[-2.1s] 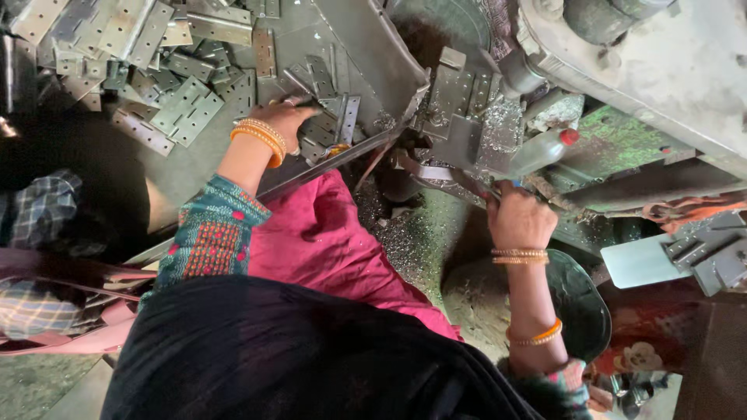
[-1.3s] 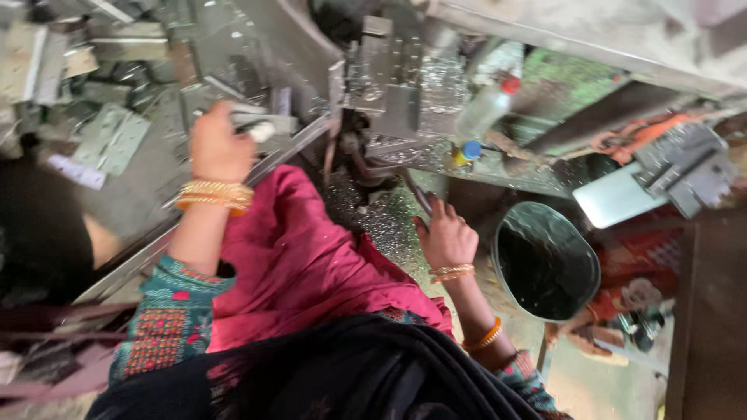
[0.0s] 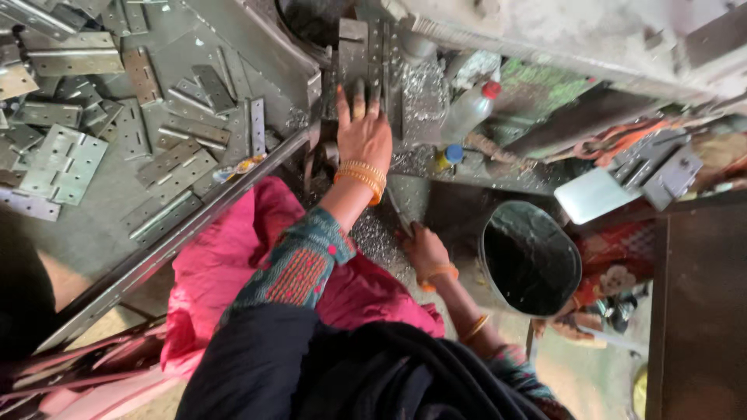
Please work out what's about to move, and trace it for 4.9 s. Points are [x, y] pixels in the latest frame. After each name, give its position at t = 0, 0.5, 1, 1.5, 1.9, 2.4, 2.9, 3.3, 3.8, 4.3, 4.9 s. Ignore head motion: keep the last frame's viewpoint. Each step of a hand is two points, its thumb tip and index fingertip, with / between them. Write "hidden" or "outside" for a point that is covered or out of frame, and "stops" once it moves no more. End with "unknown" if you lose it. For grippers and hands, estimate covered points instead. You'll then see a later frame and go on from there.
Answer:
bent metal lever handle: [394, 208] [395, 193] [397, 194] [399, 205] [392, 193] [393, 194] [387, 209] [386, 206] [386, 199] [385, 206] [393, 219]
grey steel hinge: [372, 87] [372, 68] [378, 112] [383, 112] [371, 104] [367, 91] [369, 76] [368, 66] hidden hidden hidden
brownish steel hinge: [176, 169] [176, 169] [176, 169] [176, 169] [176, 169] [176, 169] [176, 169] [176, 169] [174, 149] [175, 153] [379, 121]
left hand: [380, 121]/[377, 106] [377, 100]/[376, 90] [386, 152]/[377, 129] [396, 129]/[388, 129] [385, 130]/[378, 95] [374, 125]/[374, 106] [366, 106]/[370, 73] [364, 94]/[374, 60] [195, 154]/[180, 136] [162, 181]/[137, 166] [393, 168]/[386, 149]
right hand: [401, 232]/[407, 227] [403, 224]/[416, 229] [409, 216]/[420, 211] [402, 225]/[414, 219] [397, 215]/[416, 211] [404, 226]/[420, 228] [395, 229]/[411, 230] [398, 228]/[413, 228] [396, 228]/[407, 225] [391, 236]/[406, 234] [396, 239]/[411, 240]

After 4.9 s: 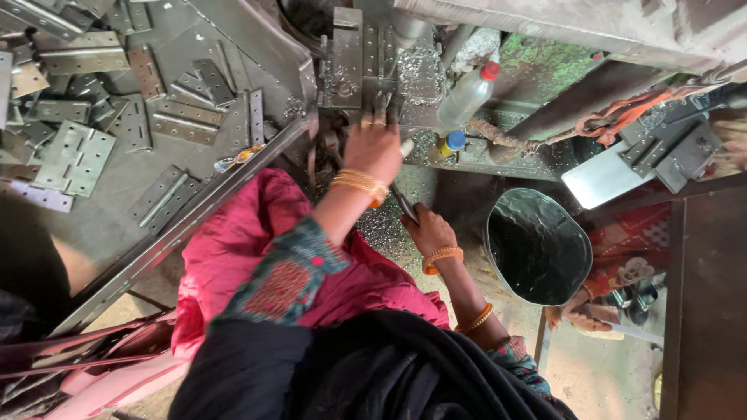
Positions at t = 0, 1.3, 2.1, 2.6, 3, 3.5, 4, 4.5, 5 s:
bent metal lever handle: [397, 196] [389, 185] [388, 188] [386, 188] [392, 176] [389, 173] [389, 187] stops
brownish steel hinge: [381, 103] [368, 81] [368, 59] [366, 52] [371, 116] [367, 101] [369, 81] [369, 90] [372, 86]
left hand: [394, 143]/[387, 125] [373, 105]/[371, 101] [369, 81]/[369, 65] [368, 73]/[368, 54] [373, 130]/[370, 118] [382, 118]/[369, 92] [374, 102]/[366, 80] [376, 119]/[368, 111] [374, 116]/[367, 104]
right hand: [400, 216]/[416, 217] [398, 209]/[413, 213] [396, 209]/[412, 211] [391, 214]/[406, 216] [409, 180]/[420, 172] [405, 186]/[413, 177] [392, 211]/[409, 206] [395, 214]/[411, 215] [398, 210]/[414, 216]

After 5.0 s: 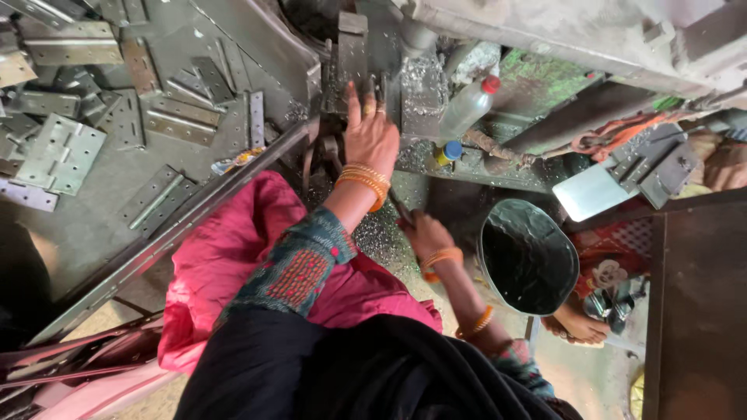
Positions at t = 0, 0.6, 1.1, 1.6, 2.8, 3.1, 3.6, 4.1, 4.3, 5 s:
bent metal lever handle: [394, 201] [393, 197] [394, 196] [396, 187] [383, 168] [415, 169] [415, 169] [409, 170] [409, 175] [403, 170]
brownish steel hinge: [381, 96] [381, 71] [379, 74] [380, 62] hidden hidden hidden hidden hidden hidden
dark steel hinge: [211, 78] [211, 78] [211, 78] [211, 78] [201, 87] [314, 155] [375, 178] [384, 117] [387, 120] [385, 93]
left hand: [383, 125]/[377, 113] [379, 94]/[380, 65] [376, 104]/[377, 85] [371, 89]/[380, 54] [203, 97]/[196, 81] [316, 168]/[317, 138] [369, 178]/[371, 168] [391, 147]/[378, 129] [381, 145]/[381, 122] [394, 124]/[376, 132]
right hand: [401, 218]/[415, 224] [399, 216]/[416, 220] [401, 221]/[416, 225] [405, 217]/[419, 219] [401, 193]/[416, 179] [334, 197]/[345, 151] [395, 186]/[390, 165] [425, 184]/[437, 182] [419, 192]/[433, 188] [423, 193]/[432, 186]

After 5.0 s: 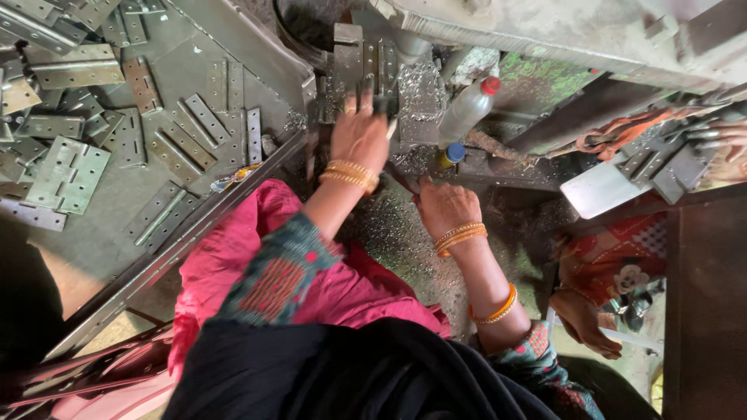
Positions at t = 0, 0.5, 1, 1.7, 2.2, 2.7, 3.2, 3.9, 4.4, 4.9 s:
bent metal lever handle: [399, 177] [399, 183] [399, 194] [396, 196] [395, 198] [390, 184] [384, 183] [391, 191] [394, 198] [391, 204]
dark steel hinge: [379, 99] [379, 88] [378, 88] [378, 76] [379, 66] hidden hidden hidden hidden hidden
shiny steel hinge: [200, 121] [200, 121] [200, 121] [200, 121] [200, 121] [200, 121] [195, 113] [300, 114] [377, 116] [369, 91]
left hand: [390, 131]/[372, 139] [384, 113]/[376, 100] [378, 120]/[375, 107] [377, 112]/[374, 92] [377, 104]/[378, 82] [276, 127]/[270, 122] [212, 89]/[192, 77] [162, 122]/[163, 124] [388, 150]/[390, 132] [388, 133]/[373, 105]
right hand: [421, 199]/[430, 191] [414, 206]/[425, 197] [407, 224]/[420, 224] [405, 225]/[417, 226] [409, 222]/[424, 224] [412, 206]/[426, 196] [399, 200]/[413, 185] [400, 215]/[415, 200] [395, 220]/[410, 207] [401, 235]/[411, 231]

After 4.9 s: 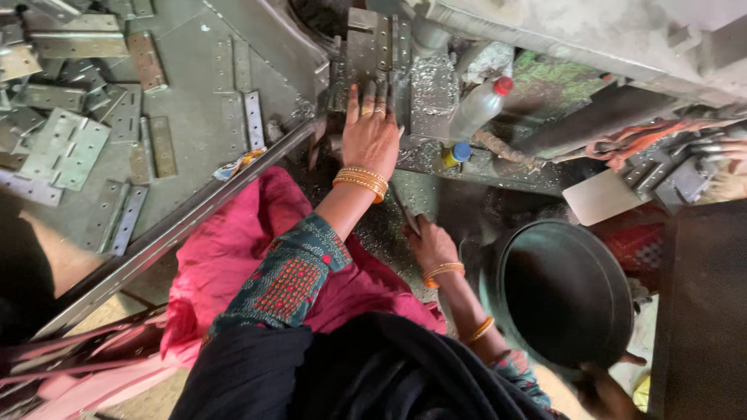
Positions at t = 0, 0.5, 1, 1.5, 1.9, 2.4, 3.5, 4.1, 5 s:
bent metal lever handle: [399, 201] [402, 183] [398, 195] [400, 195] [397, 198] [412, 177] [404, 206] [406, 192] [400, 201]
shiny steel hinge: [385, 82] [388, 77] [389, 68] [389, 58] hidden hidden hidden hidden hidden
left hand: [402, 126]/[387, 96] [393, 103]/[388, 77] [388, 101]/[383, 84] [381, 98]/[385, 88] [390, 82]/[384, 67] [400, 120]/[412, 102] [398, 127]/[389, 106] [395, 140]/[385, 135] [396, 98]/[398, 62]
right hand: [407, 232]/[417, 229] [408, 213]/[427, 207] [413, 228]/[423, 226] [408, 229]/[422, 223] [405, 224]/[416, 222] [431, 171]/[439, 164] [406, 227]/[421, 229] [413, 223]/[430, 227] [405, 228]/[417, 230]

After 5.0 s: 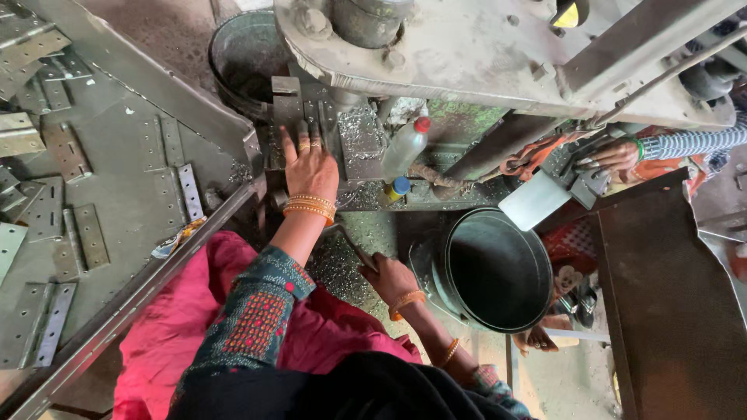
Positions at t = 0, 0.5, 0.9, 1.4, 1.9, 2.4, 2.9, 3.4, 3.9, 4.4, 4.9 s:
bent metal lever handle: [349, 239] [350, 242] [350, 243] [338, 211] [337, 210] [339, 214] [342, 214] [357, 229] [351, 248] [347, 242] [351, 230]
bluish silver steel hinge: [180, 195] [180, 195] [180, 195] [171, 189] [155, 169] [133, 180] [236, 92] [325, 159] [320, 144] [316, 135] [316, 116]
left hand: [325, 146]/[320, 114] [324, 155]/[317, 136] [325, 141]/[318, 118] [186, 182]/[163, 170] [168, 170]/[162, 166] [146, 186]/[136, 177] [245, 144]/[250, 120] [350, 192]/[333, 163] [331, 171]/[317, 149] [329, 164]/[321, 149] [321, 153]/[322, 137]
right hand: [359, 265]/[371, 264] [359, 265]/[375, 266] [358, 272]/[373, 271] [363, 216]/[374, 211] [361, 216]/[375, 210] [362, 223]/[378, 222] [362, 227]/[375, 223] [361, 250]/[377, 232] [358, 272]/[372, 270] [356, 268]/[373, 268] [367, 261]/[383, 260]

